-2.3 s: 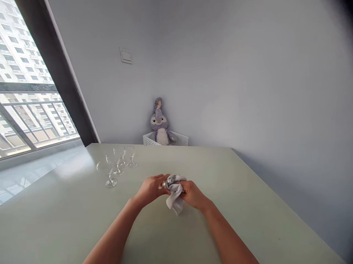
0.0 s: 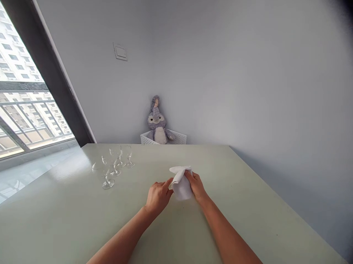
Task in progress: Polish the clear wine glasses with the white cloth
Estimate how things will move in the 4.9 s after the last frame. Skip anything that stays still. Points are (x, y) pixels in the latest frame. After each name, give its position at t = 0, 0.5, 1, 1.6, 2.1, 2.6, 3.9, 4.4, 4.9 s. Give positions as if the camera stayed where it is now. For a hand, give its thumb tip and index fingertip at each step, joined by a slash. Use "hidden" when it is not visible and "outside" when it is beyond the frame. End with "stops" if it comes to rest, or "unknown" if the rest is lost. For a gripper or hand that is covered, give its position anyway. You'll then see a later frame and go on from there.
white cloth: (181, 183) (173, 180) (173, 183) (172, 187) (174, 196) hidden (160, 222) (160, 222) (163, 210)
clear wine glass: (174, 184) (169, 177) (170, 172) (146, 174) (158, 175) (144, 170) (223, 160) stops
left hand: (167, 189)/(172, 183) (167, 186)/(169, 172) (164, 177)/(169, 170) (151, 168)/(151, 171) (155, 170)/(163, 172) (151, 170)/(141, 164) (160, 179)/(157, 171) (148, 177)/(141, 171) (135, 156)/(129, 154)
right hand: (185, 171)/(182, 176) (178, 176)/(171, 175) unknown

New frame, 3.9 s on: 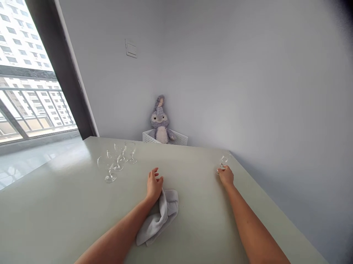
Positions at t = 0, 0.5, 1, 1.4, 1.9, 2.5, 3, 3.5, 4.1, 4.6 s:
white cloth: (161, 217) (161, 217) (162, 208) (183, 193) (170, 196) (173, 199) (180, 201) (182, 195) (197, 169) (181, 182)
clear wine glass: (131, 152) (131, 152) (130, 151) (156, 158) (166, 174) (174, 185) (171, 194) (176, 185) (168, 170) (182, 189)
left hand: (161, 178)/(159, 170) (150, 175)/(144, 168) (138, 153)/(132, 150) (158, 162)/(151, 155) (166, 180)/(165, 168) (171, 185)/(174, 176) (174, 198)/(172, 197) (175, 189)/(171, 191) (166, 176)/(168, 184) (179, 196)/(178, 192)
right hand: (220, 169)/(222, 167) (163, 204)/(161, 203) (170, 196)/(171, 189) (189, 178)/(189, 178) (182, 181)/(174, 178) (177, 187)/(172, 188) (180, 202)/(183, 203) (182, 193)/(180, 192) (199, 174)/(193, 173) (189, 175)/(188, 184)

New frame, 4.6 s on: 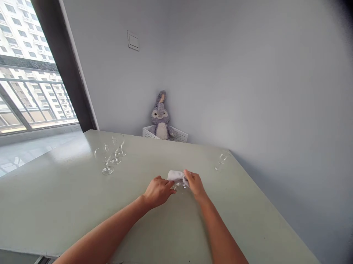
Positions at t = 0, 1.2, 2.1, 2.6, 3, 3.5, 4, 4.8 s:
white cloth: (177, 177) (182, 174) (170, 179) (174, 202) (174, 205) (174, 205) (174, 205) (160, 195)
clear wine glass: (178, 184) (161, 172) (158, 166) (168, 179) (176, 179) (188, 172) (211, 161) (210, 160)
left hand: (175, 190)/(174, 186) (162, 167)/(162, 167) (163, 169)/(157, 160) (173, 184)/(167, 171) (177, 188)/(172, 170) (175, 186)/(176, 180) (173, 185)/(173, 188) (164, 173)/(164, 171)
right hand: (185, 171)/(184, 180) (187, 171)/(183, 174) (175, 175)/(169, 179) (170, 183)/(169, 179) (169, 183)/(167, 186) (180, 175)/(179, 181) (207, 166)/(205, 167) (167, 186)/(169, 188)

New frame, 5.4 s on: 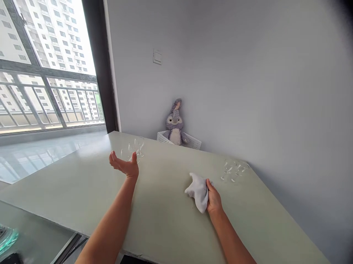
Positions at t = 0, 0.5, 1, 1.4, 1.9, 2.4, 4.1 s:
white cloth: (198, 191) (201, 196) (190, 194) (191, 199) (204, 205) (200, 202) (200, 191)
clear wine glass: (126, 159) (138, 155) (177, 178) (183, 182) (186, 194) (190, 187) (196, 183)
left hand: (135, 151)/(114, 152) (146, 156)/(133, 150) (181, 181)/(181, 170) (183, 185)/(190, 177) (191, 193)/(192, 189) (187, 189)/(186, 187) (190, 185)/(190, 188)
right hand: (206, 179)/(204, 182) (203, 181)/(204, 182) (189, 192)/(189, 177) (188, 190)/(187, 191) (198, 199)/(192, 198) (196, 197)/(193, 194) (209, 177)/(196, 179)

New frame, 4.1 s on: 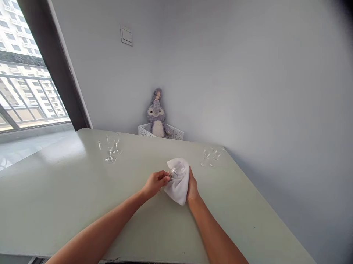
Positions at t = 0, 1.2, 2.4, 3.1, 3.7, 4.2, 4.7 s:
white cloth: (178, 182) (162, 183) (166, 192) (166, 192) (160, 190) (160, 189) (178, 179)
clear wine glass: (175, 175) (157, 168) (190, 159) (198, 156) stops
clear wine glass: (107, 150) (107, 150) (107, 150) (107, 150) (107, 150) (113, 147) (156, 160)
left hand: (169, 177)/(170, 180) (155, 162)/(163, 168) (170, 183)/(170, 172) (159, 169)/(162, 166) (113, 153)/(98, 155) (124, 150)/(114, 149) (157, 164)/(152, 153)
right hand: (187, 167)/(176, 170) (157, 190)/(159, 180) (185, 164)/(185, 164) (196, 162)/(197, 164) (159, 180)/(165, 179) (162, 178)/(165, 183) (179, 167)/(175, 170)

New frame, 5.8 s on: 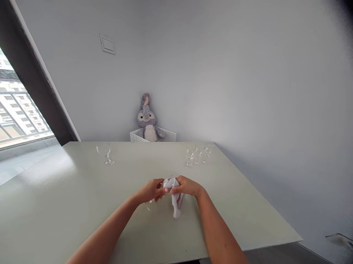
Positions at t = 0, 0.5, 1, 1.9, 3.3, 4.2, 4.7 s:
white cloth: (174, 194) (173, 185) (176, 182) (175, 179) (165, 179) (159, 178) (153, 208)
clear wine glass: (164, 188) (167, 177) (169, 176) (165, 180) (167, 169) (154, 171) (137, 170)
left hand: (167, 188)/(166, 190) (165, 183)/(164, 179) (165, 182)/(165, 178) (159, 183)/(160, 189) (160, 176)/(164, 171) (147, 167)/(148, 169) (149, 170)/(130, 164)
right hand: (172, 191)/(170, 193) (172, 177)/(170, 183) (175, 175)/(172, 180) (182, 175)/(177, 178) (165, 173)/(161, 176) (159, 179)/(165, 167) (156, 188)/(160, 179)

